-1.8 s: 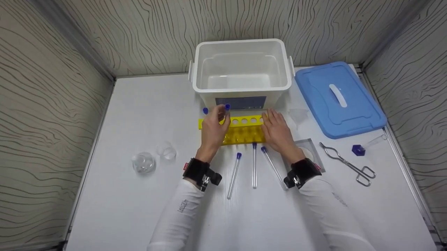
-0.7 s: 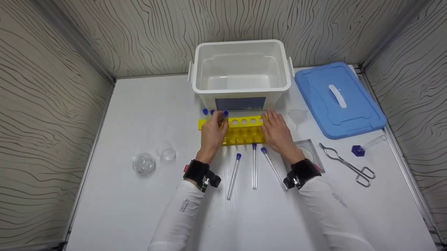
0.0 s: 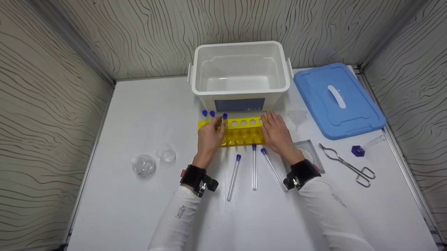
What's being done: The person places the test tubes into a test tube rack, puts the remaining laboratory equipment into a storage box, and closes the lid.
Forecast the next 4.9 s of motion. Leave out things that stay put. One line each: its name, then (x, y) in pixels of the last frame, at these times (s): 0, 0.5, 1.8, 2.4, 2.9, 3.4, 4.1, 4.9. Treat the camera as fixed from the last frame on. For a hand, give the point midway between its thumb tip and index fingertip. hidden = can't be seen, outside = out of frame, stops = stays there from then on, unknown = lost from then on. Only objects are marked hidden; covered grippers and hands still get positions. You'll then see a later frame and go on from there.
blue-capped test tube: (275, 169) (275, 169) (275, 169) (275, 169) (275, 169) (275, 169) (274, 169) (276, 152)
left hand: (230, 126) (215, 124) (211, 145) (213, 149) stops
right hand: (267, 127) (267, 127) (267, 127) (267, 127) (269, 128) (268, 152) (272, 164) (270, 146)

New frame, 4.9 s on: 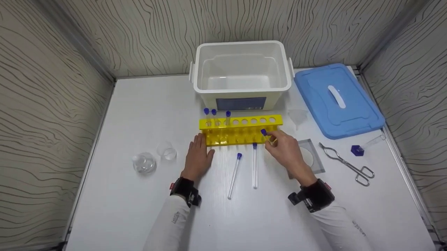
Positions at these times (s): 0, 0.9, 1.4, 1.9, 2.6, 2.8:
blue-capped test tube: (277, 151) (258, 116) (243, 112) (239, 117) (236, 124) (235, 125)
right hand: (271, 145) (267, 113) (253, 111) (244, 115) (242, 122) (241, 122)

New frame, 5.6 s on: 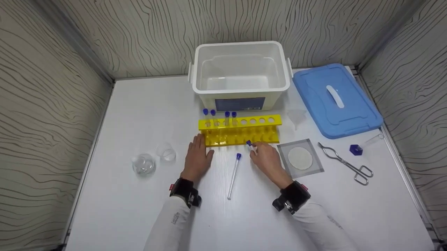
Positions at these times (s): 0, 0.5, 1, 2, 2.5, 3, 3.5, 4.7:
blue-capped test tube: (263, 161) (263, 147) (259, 130) (246, 114) (245, 118) (244, 124) stops
right hand: (258, 155) (258, 141) (260, 125) (253, 111) (251, 115) (249, 121) (250, 122) (249, 148)

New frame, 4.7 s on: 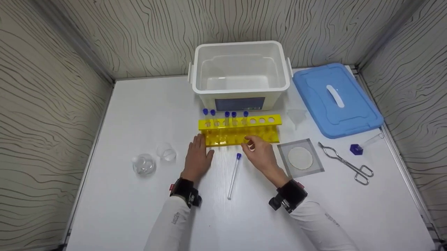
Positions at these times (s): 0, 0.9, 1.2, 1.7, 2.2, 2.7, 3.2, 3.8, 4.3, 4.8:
blue-capped test tube: (234, 176) (234, 176) (237, 178) (246, 174) (250, 164) (257, 150) (260, 130) (258, 115) (256, 116) (254, 121)
right hand: (249, 147) (245, 166) (245, 166) (246, 163) (247, 151) (258, 135) (264, 121) (265, 108) (263, 109) (261, 115)

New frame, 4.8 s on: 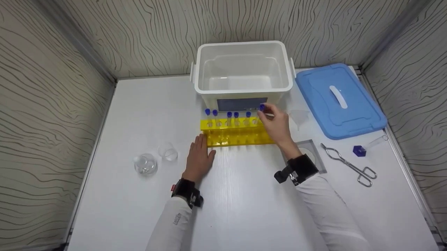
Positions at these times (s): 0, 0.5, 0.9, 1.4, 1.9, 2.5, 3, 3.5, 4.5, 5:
yellow test tube rack: (242, 131) (242, 131) (242, 131) (242, 131) (242, 131) (242, 131) (242, 131) (241, 131) (231, 130) (221, 131)
blue-capped test tube: (229, 127) (229, 127) (229, 127) (229, 127) (229, 127) (229, 127) (229, 127) (228, 127) (220, 125) (209, 126)
blue-capped test tube: (237, 127) (237, 127) (237, 127) (237, 127) (237, 127) (237, 127) (237, 127) (236, 127) (228, 125) (216, 126)
blue-capped test tube: (247, 126) (247, 126) (247, 126) (247, 126) (247, 126) (247, 126) (247, 126) (246, 127) (237, 125) (226, 125)
blue-capped test tube: (256, 121) (256, 124) (256, 125) (255, 125) (255, 125) (255, 125) (255, 125) (255, 126) (246, 124) (235, 125)
blue-capped test tube: (210, 125) (210, 125) (210, 125) (210, 125) (210, 125) (210, 125) (210, 125) (210, 125) (201, 125) (190, 127)
blue-capped test tube: (219, 126) (219, 126) (219, 126) (219, 126) (219, 126) (219, 126) (219, 126) (218, 126) (210, 124) (199, 124)
right hand: (264, 115) (262, 118) (263, 119) (263, 122) (275, 124) (278, 127) (279, 129) (279, 130) (270, 129) (258, 130)

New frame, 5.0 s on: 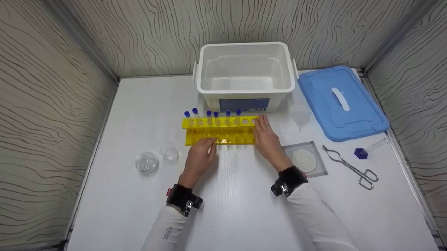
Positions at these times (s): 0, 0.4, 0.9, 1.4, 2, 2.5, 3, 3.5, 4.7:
yellow test tube rack: (222, 131) (211, 133) (209, 133) (209, 133) (202, 130) (190, 130) (174, 129) (156, 129) (138, 131)
blue-capped test tube: (210, 125) (199, 128) (198, 128) (198, 128) (188, 126) (177, 126) (159, 124) (142, 125) (122, 127)
blue-capped test tube: (218, 125) (208, 127) (205, 128) (205, 128) (196, 126) (185, 126) (167, 124) (150, 124) (130, 127)
blue-capped test tube: (228, 125) (217, 127) (214, 127) (214, 127) (204, 126) (193, 125) (176, 123) (158, 123) (138, 126)
blue-capped test tube: (237, 125) (226, 126) (223, 126) (223, 127) (213, 125) (202, 124) (185, 122) (166, 122) (147, 124)
blue-capped test tube: (192, 126) (183, 128) (180, 128) (180, 128) (172, 126) (159, 126) (143, 124) (125, 126) (105, 129)
blue-capped test tube: (200, 124) (191, 126) (189, 127) (189, 127) (180, 125) (168, 123) (151, 122) (133, 123) (114, 127)
left hand: (222, 147) (240, 146) (244, 138) (245, 138) (234, 137) (222, 134) (204, 131) (187, 130) (166, 130)
right hand: (260, 130) (251, 131) (250, 131) (251, 132) (250, 136) (251, 136) (253, 136) (256, 130) (280, 100)

